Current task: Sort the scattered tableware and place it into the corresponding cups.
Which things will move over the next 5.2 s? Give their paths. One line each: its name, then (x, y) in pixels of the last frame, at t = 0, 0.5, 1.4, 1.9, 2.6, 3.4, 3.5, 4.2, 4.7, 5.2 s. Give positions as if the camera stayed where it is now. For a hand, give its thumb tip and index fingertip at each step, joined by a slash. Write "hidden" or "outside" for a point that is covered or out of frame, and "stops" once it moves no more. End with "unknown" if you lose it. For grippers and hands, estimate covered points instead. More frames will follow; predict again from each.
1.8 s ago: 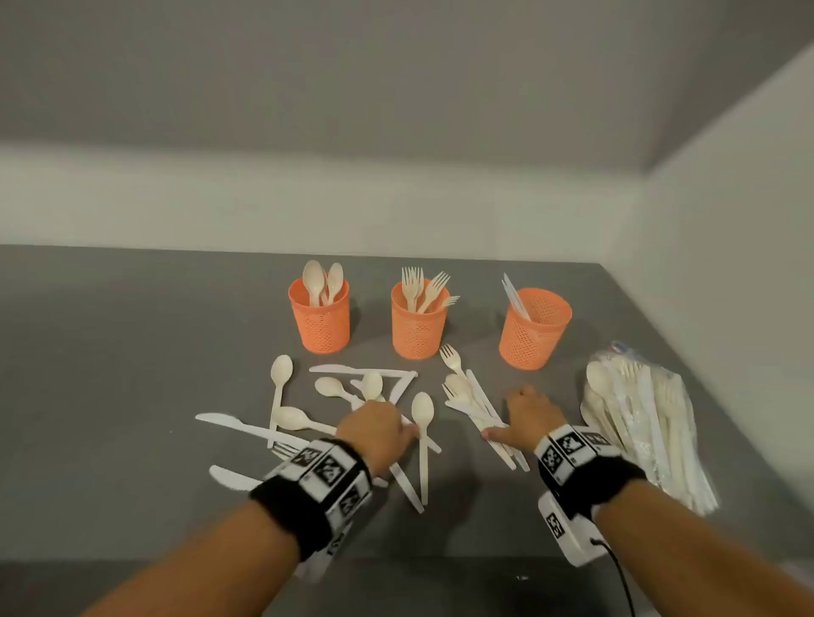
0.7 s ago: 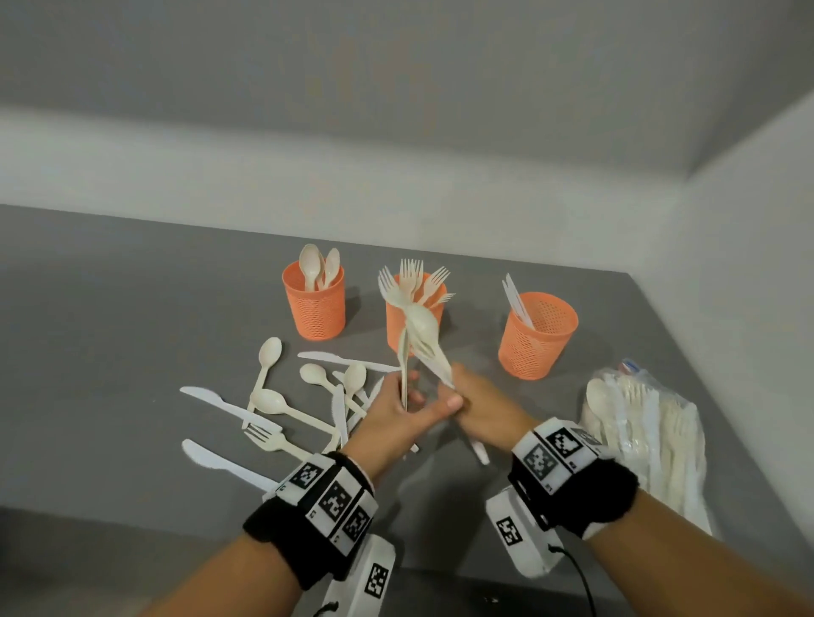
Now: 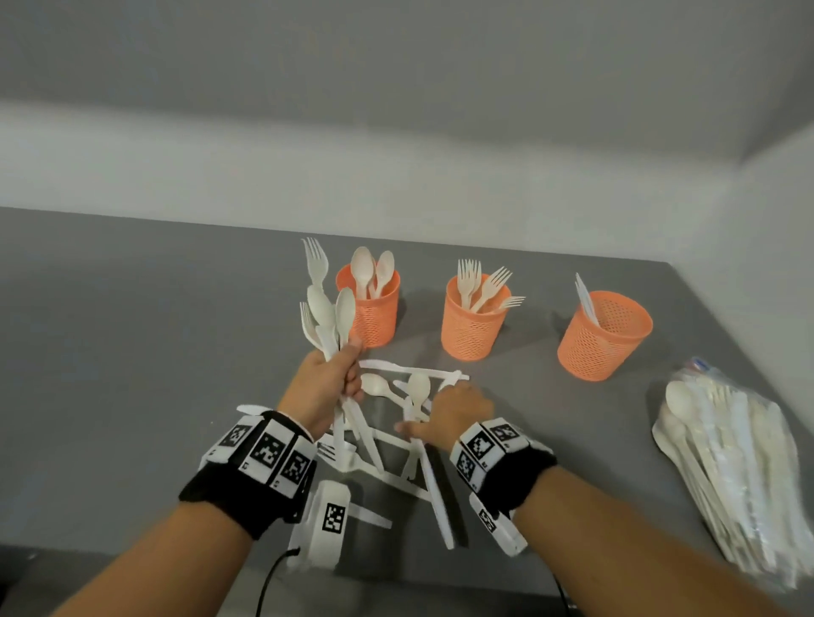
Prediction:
cream plastic spoon: (343, 350) (348, 365) (370, 309) (370, 299) (355, 283) (381, 265) (388, 264) (430, 292) (501, 326) (494, 330)
small bunch of forks, spoon and knife: (331, 350) (338, 371) (373, 316) (380, 302) (361, 286) (384, 273) (393, 273) (428, 294) (492, 319) (494, 317)
small bunch of spoons and knives: (410, 394) (421, 375) (380, 307) (389, 300) (364, 281) (393, 272) (401, 272) (440, 292) (506, 318) (503, 319)
few white plastic knives: hidden hidden hidden hidden (448, 290) (446, 315) (445, 319) (592, 286) (624, 268) (615, 299)
few cream plastic forks: hidden hidden hidden hidden hidden hidden hidden hidden (475, 253) (494, 272)
left hand: (358, 336)/(362, 355) (364, 356)/(361, 373) (396, 291)/(401, 295) (406, 272)/(409, 258) (391, 268)/(394, 265) (423, 271)/(419, 274) (437, 274)/(430, 277) (449, 284)/(459, 290) (512, 314)/(530, 321) (521, 331)/(525, 339)
right hand: (399, 420)/(446, 397) (451, 393)/(451, 387) (446, 322)/(428, 312) (415, 327)/(419, 328) (458, 303)/(441, 303) (447, 336)/(449, 325) (447, 336)/(449, 323) (584, 281)/(567, 291) (615, 256)/(614, 251) (537, 233)/(536, 232)

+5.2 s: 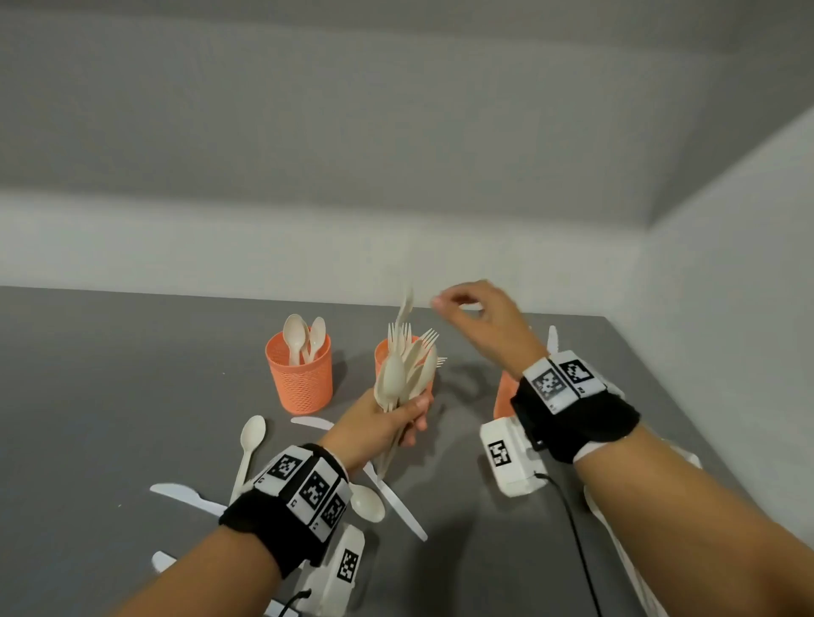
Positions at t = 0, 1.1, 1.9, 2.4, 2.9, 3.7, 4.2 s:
white plastic knife: (165, 562) (165, 562) (165, 562) (165, 562) (214, 597) (162, 506) (197, 441)
white plastic knife: (394, 501) (394, 501) (394, 501) (394, 501) (394, 501) (371, 462) (285, 429)
cream plastic spoon: (398, 394) (331, 383) (270, 283) (303, 344) hidden hidden hidden
small bunch of forks, spoon and knife: (399, 382) (331, 383) (268, 281) (303, 344) hidden hidden hidden
small bunch of spoons and knives: (399, 384) (331, 383) (268, 281) (303, 344) hidden hidden hidden
few cream plastic forks: (402, 337) (417, 285) (403, 350) stops
left hand: (428, 394)/(433, 402) (350, 385)/(354, 387) (286, 283)/(295, 272) (295, 301)/(281, 291) (221, 588)/(245, 560) (248, 478)/(249, 497) (254, 447)/(246, 421)
right hand: (434, 300)/(439, 299) (416, 256)/(397, 261) unknown

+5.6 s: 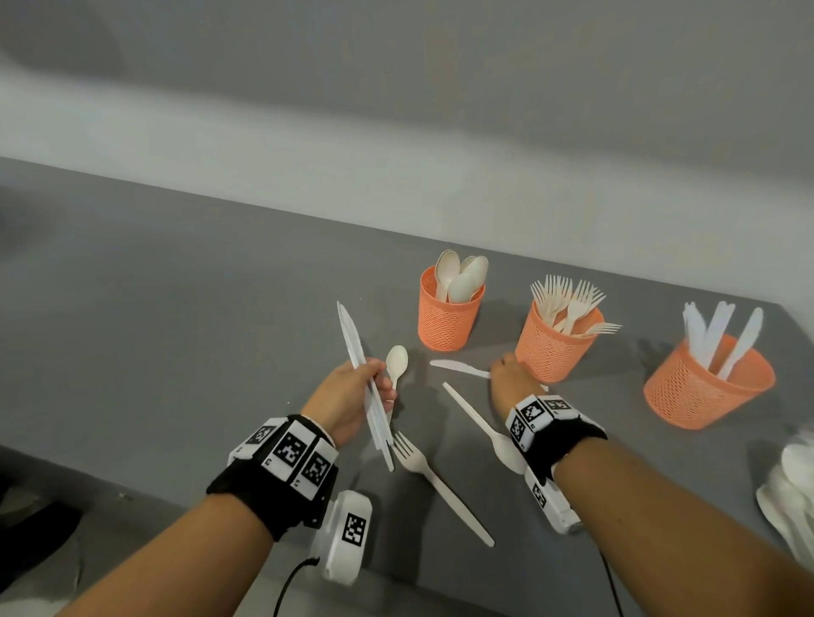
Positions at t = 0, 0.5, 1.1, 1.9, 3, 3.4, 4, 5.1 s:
white plastic knife: (365, 382) (390, 376) (339, 378) (369, 383) (488, 397) (517, 373) (531, 356) (725, 335)
white plastic knife: (365, 382) (395, 375) (337, 378) (367, 384) (572, 440) (597, 405) (608, 368) (776, 338)
white plastic knife: (481, 373) (422, 366) (339, 378) (369, 383) (486, 396) (514, 372) (528, 355) (714, 334)
white plastic knife: (365, 382) (390, 376) (340, 378) (369, 383) (480, 392) (508, 370) (522, 354) (710, 334)
cream plastic fork: (441, 487) (441, 487) hidden hidden (533, 356) (540, 336) (534, 343) (587, 337)
cream plastic spoon: (396, 373) (396, 373) (396, 373) (464, 419) (529, 344) (549, 342) (549, 393) (610, 317)
cream plastic spoon: (488, 430) (488, 430) (488, 430) (488, 430) (512, 383) (524, 363) (527, 402) (577, 355)
left hand: (380, 363)/(384, 373) (424, 346)/(416, 369) (347, 330)/(350, 358) (389, 336)/(389, 366) (496, 346)/(525, 366) (520, 329)/(551, 348) (551, 322)/(564, 328) (600, 343)/(632, 319)
right hand: (505, 381)/(493, 372) (429, 369)/(433, 374) (433, 404)/(429, 401) (498, 427)/(474, 425) (505, 354)/(495, 364) (527, 337)/(496, 346) (531, 342)/(517, 333) (717, 314)/(729, 299)

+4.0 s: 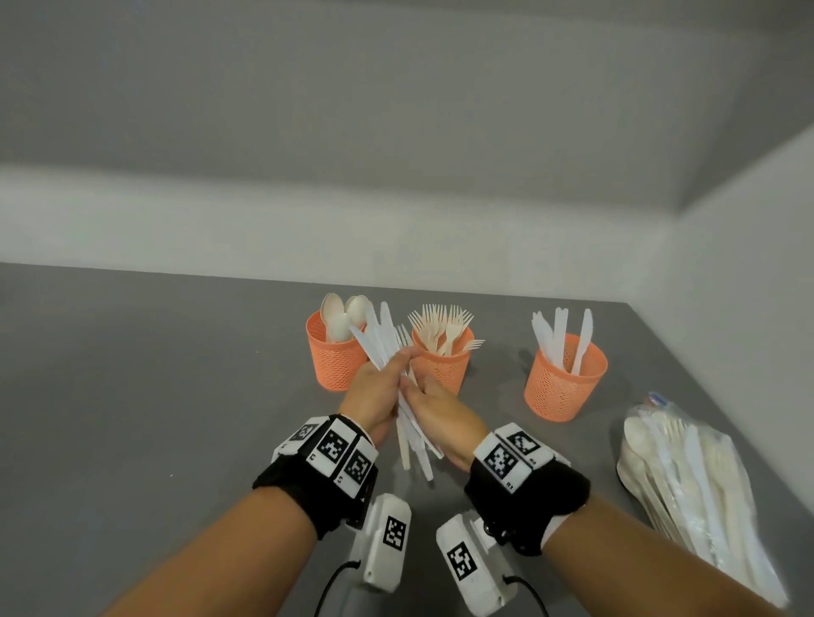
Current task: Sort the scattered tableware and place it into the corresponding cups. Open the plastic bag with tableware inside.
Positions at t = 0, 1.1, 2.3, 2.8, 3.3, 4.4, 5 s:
clear zip bag of cutlery: (696, 490) (696, 490) (696, 490) (696, 490) (696, 490) hidden (450, 486)
white plastic knife: (397, 382) (557, 337) hidden hidden hidden hidden hidden
white plastic knife: (397, 382) (557, 337) hidden hidden hidden hidden hidden
white plastic knife: (397, 382) (557, 337) hidden hidden hidden hidden hidden
white plastic knife: (397, 382) (557, 337) hidden hidden hidden hidden hidden
cream plastic fork: (407, 369) (447, 356) (441, 328) hidden hidden hidden hidden
cream plastic spoon: (404, 413) (444, 336) (283, 277) (345, 309) hidden hidden hidden
cream plastic spoon: (404, 426) (436, 374) (283, 278) (345, 309) hidden hidden hidden
left hand: (413, 348)/(428, 351) (454, 360)/(471, 334) (296, 273)/(302, 269) (365, 281)/(341, 262) unknown
right hand: (398, 369)/(391, 362) (555, 320)/(565, 306) (446, 320)/(442, 309) unknown

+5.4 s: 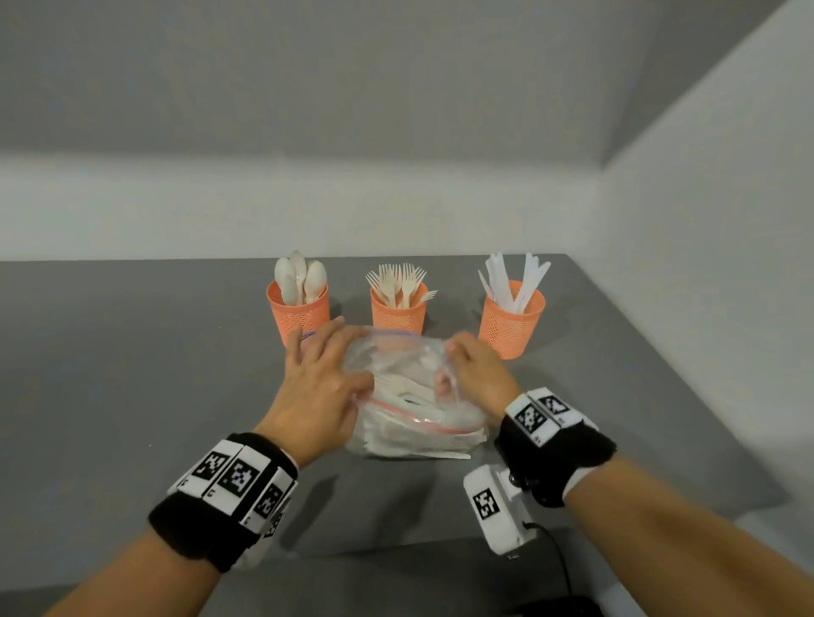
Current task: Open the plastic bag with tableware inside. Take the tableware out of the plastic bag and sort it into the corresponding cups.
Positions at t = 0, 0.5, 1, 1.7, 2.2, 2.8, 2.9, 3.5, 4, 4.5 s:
clear zip bag of cutlery: (410, 397) (410, 421) (404, 403) (396, 404) (389, 416) (383, 407) (388, 405) (415, 421) (427, 423) (427, 423)
large bunch of mixed plastic cutlery: hidden hidden hidden (391, 393) (382, 406) (391, 386) (405, 373) (458, 327) (421, 300) (412, 300)
left hand: (352, 411)/(354, 415) (327, 391)/(334, 379) (325, 389)/(345, 377) (355, 421)/(356, 342) (342, 432)/(361, 370) (318, 408)/(340, 394) (330, 406)/(342, 388) (419, 439)/(405, 381) (463, 305)/(469, 316) (446, 319)/(449, 299)
right hand: (447, 345)/(444, 363) (464, 389)/(471, 396) (458, 383)/(453, 385) (406, 440)/(400, 397) (405, 449)/(400, 394) (403, 417)/(396, 377) (402, 408)/(394, 366) (441, 316)/(437, 306) (404, 286)/(407, 295) (412, 288)/(425, 296)

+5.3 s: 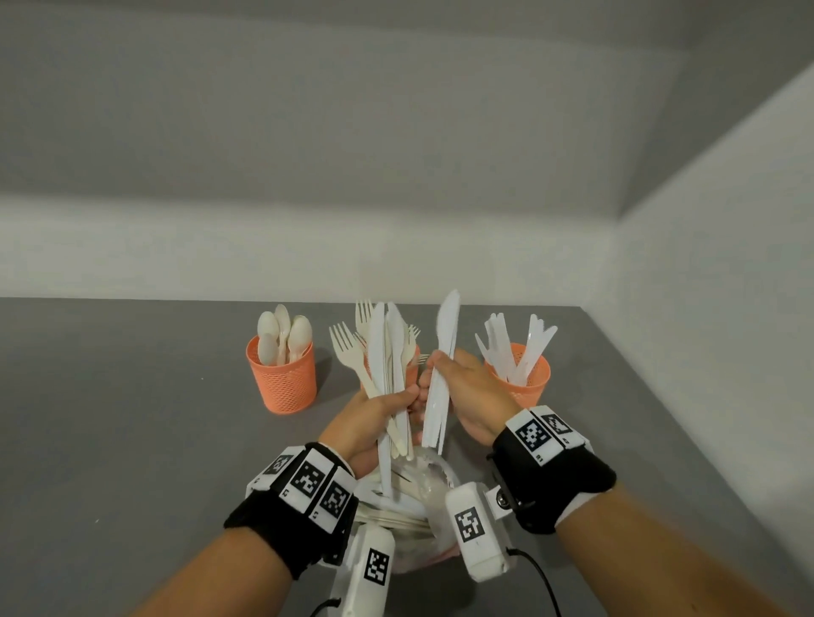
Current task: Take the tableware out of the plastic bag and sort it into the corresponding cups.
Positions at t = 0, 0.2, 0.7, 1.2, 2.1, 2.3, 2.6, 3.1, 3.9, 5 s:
large bunch of mixed plastic cutlery: (385, 379) (390, 376) (395, 373) (390, 355) (392, 363) (390, 363) (393, 364) (410, 353) (381, 352) (348, 359)
bunch of white plastic knives: (441, 369) (442, 357) (456, 356) (523, 332) (516, 346) stops
pair of white plastic knives: hidden hidden hidden (377, 349) (398, 356) (407, 350) (425, 362) (534, 324) (532, 346) (532, 346)
left hand: (422, 389)/(435, 378) (432, 394)/(436, 378) (426, 380)/(433, 390) (426, 360)/(429, 355) (429, 394)/(432, 383) (431, 369)/(433, 370) (411, 341)/(434, 358) (436, 348)/(441, 353) (412, 358)/(421, 348) (385, 379)/(386, 345)
right hand: (431, 352)/(421, 368) (413, 348)/(413, 363) (445, 346)/(441, 352) (512, 322)/(512, 314) (385, 346)/(402, 333) (397, 336)/(401, 342) (423, 324)/(415, 326) (530, 300)/(532, 309) (389, 320)/(395, 311) (359, 334)/(363, 347)

